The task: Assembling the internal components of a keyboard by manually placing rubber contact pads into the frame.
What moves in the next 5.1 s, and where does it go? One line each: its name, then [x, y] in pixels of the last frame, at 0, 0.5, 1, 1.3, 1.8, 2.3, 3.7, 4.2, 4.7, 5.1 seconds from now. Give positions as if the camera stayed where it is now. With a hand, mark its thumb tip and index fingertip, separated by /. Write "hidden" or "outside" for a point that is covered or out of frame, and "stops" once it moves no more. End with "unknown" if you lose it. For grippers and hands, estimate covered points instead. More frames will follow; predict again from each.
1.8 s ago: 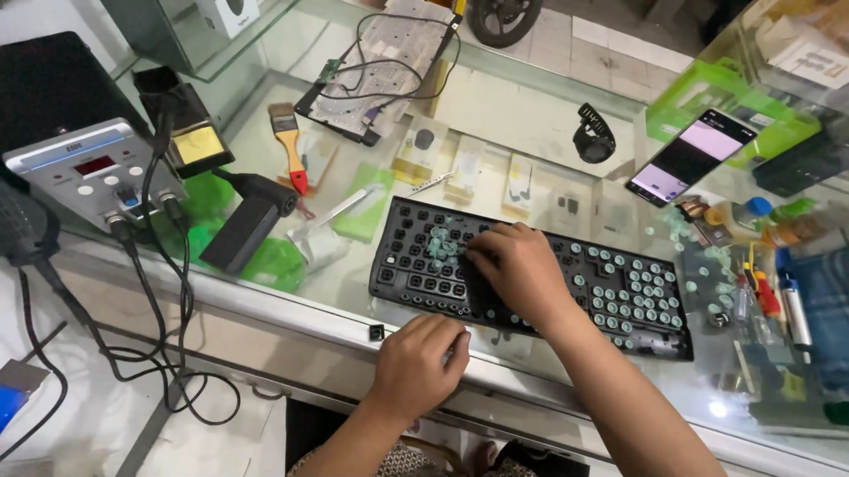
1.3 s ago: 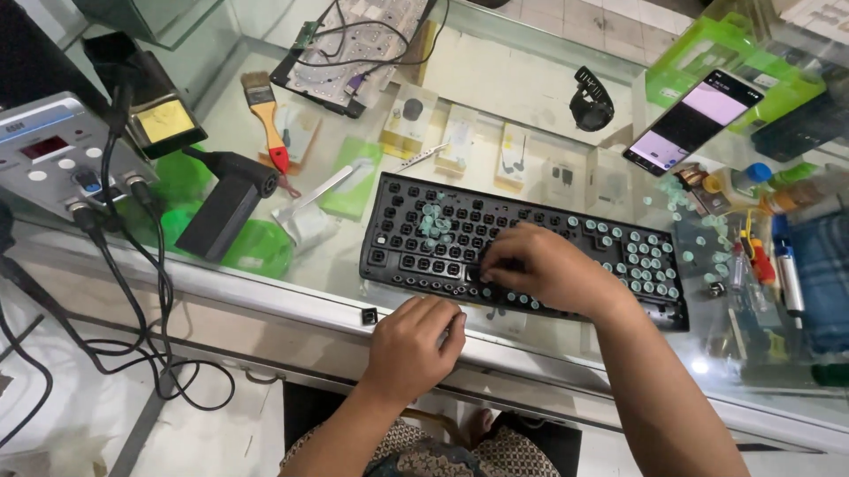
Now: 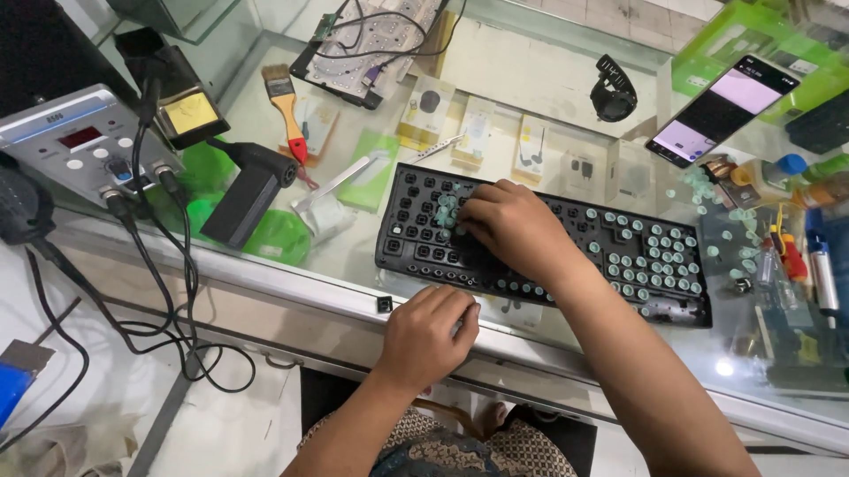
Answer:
left hand: [476, 303]/[472, 312] [473, 307]/[475, 310] [479, 305]/[477, 308] [478, 305]/[476, 308] [456, 224]/[467, 211] [510, 230]/[513, 223] [532, 265]/[535, 257] [581, 265]/[579, 274] [485, 174]/[489, 175] [464, 177]/[464, 180]
right hand: [468, 225]/[467, 221] [583, 249]/[576, 243] [593, 288]/[594, 286] [595, 288]/[598, 286] [494, 405]/[491, 391] [471, 418]/[470, 406] unknown

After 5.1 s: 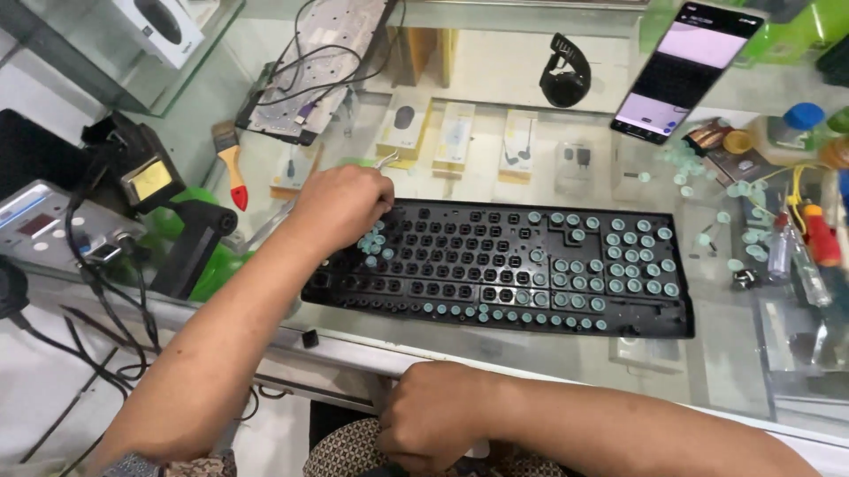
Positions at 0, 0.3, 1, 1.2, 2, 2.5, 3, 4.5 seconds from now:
left hand: [380, 203]/[385, 206] [415, 290]/[419, 293] [418, 311]/[415, 296] [412, 296]/[412, 292] [367, 239]/[368, 237] [400, 305]/[401, 302] [426, 281]/[430, 281] [515, 268]/[507, 275]

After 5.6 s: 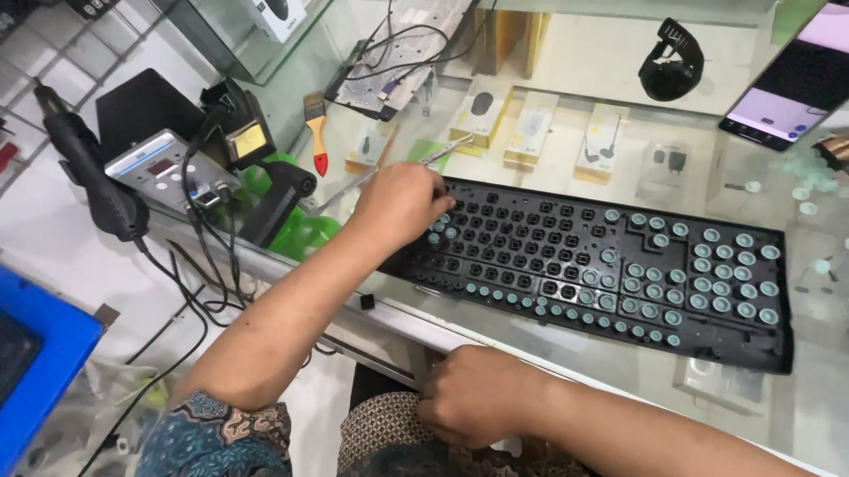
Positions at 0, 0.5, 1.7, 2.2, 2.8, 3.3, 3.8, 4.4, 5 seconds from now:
left hand: [452, 203]/[439, 199] [448, 192]/[444, 191] [588, 224]/[589, 229] [572, 222]/[586, 226] [455, 176]/[460, 175] [442, 192]/[450, 193] [590, 205]/[592, 210] [509, 168]/[513, 166] [437, 217]/[443, 214]

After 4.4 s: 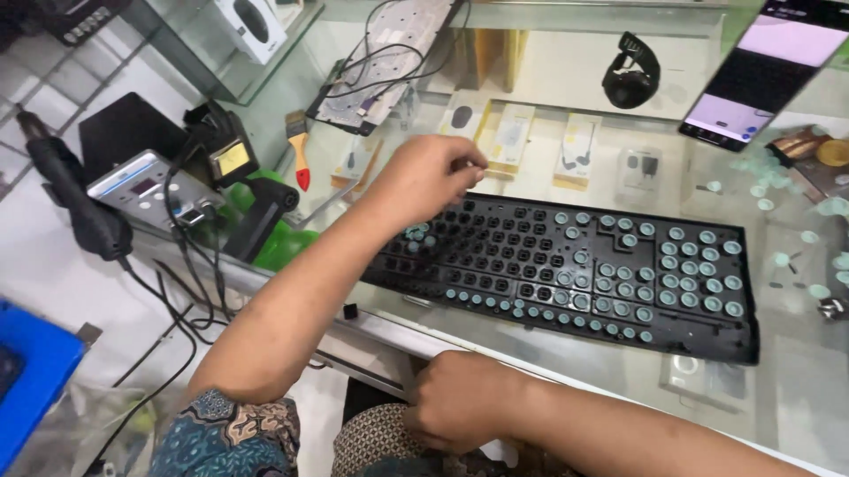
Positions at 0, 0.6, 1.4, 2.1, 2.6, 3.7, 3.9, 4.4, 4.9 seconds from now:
teal rubber contact pad: hidden hidden hidden hidden hidden [446, 341] [440, 338] [533, 250] [535, 232]
left hand: [480, 175]/[485, 173] [415, 225]/[421, 222] [519, 214]/[527, 212] [436, 184]/[437, 180] [409, 227]/[412, 223] [426, 351]/[426, 340] [422, 349]/[417, 341] [307, 268]/[305, 269] [324, 263]/[320, 264]
right hand: [415, 435]/[438, 418] [412, 437]/[433, 417] [418, 432]/[435, 417] [416, 432]/[436, 417] [397, 434]/[397, 420] [470, 352]/[475, 341] [464, 351]/[470, 331] [545, 258]/[541, 255] [552, 239]/[544, 234]

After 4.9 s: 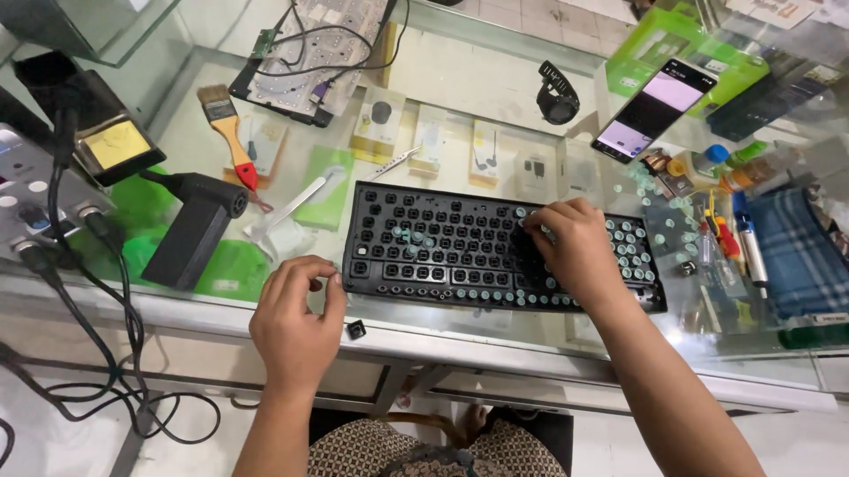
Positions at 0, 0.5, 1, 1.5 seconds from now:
teal rubber contact pad: hidden hidden [456, 356] [533, 237]
left hand: [331, 273]/[333, 274] [397, 327]/[401, 320] [448, 355]/[447, 360] [315, 274]/[324, 270]
right hand: [534, 231]/[531, 227] [498, 303]/[487, 283] [460, 358]/[454, 351] [540, 243]/[540, 240]

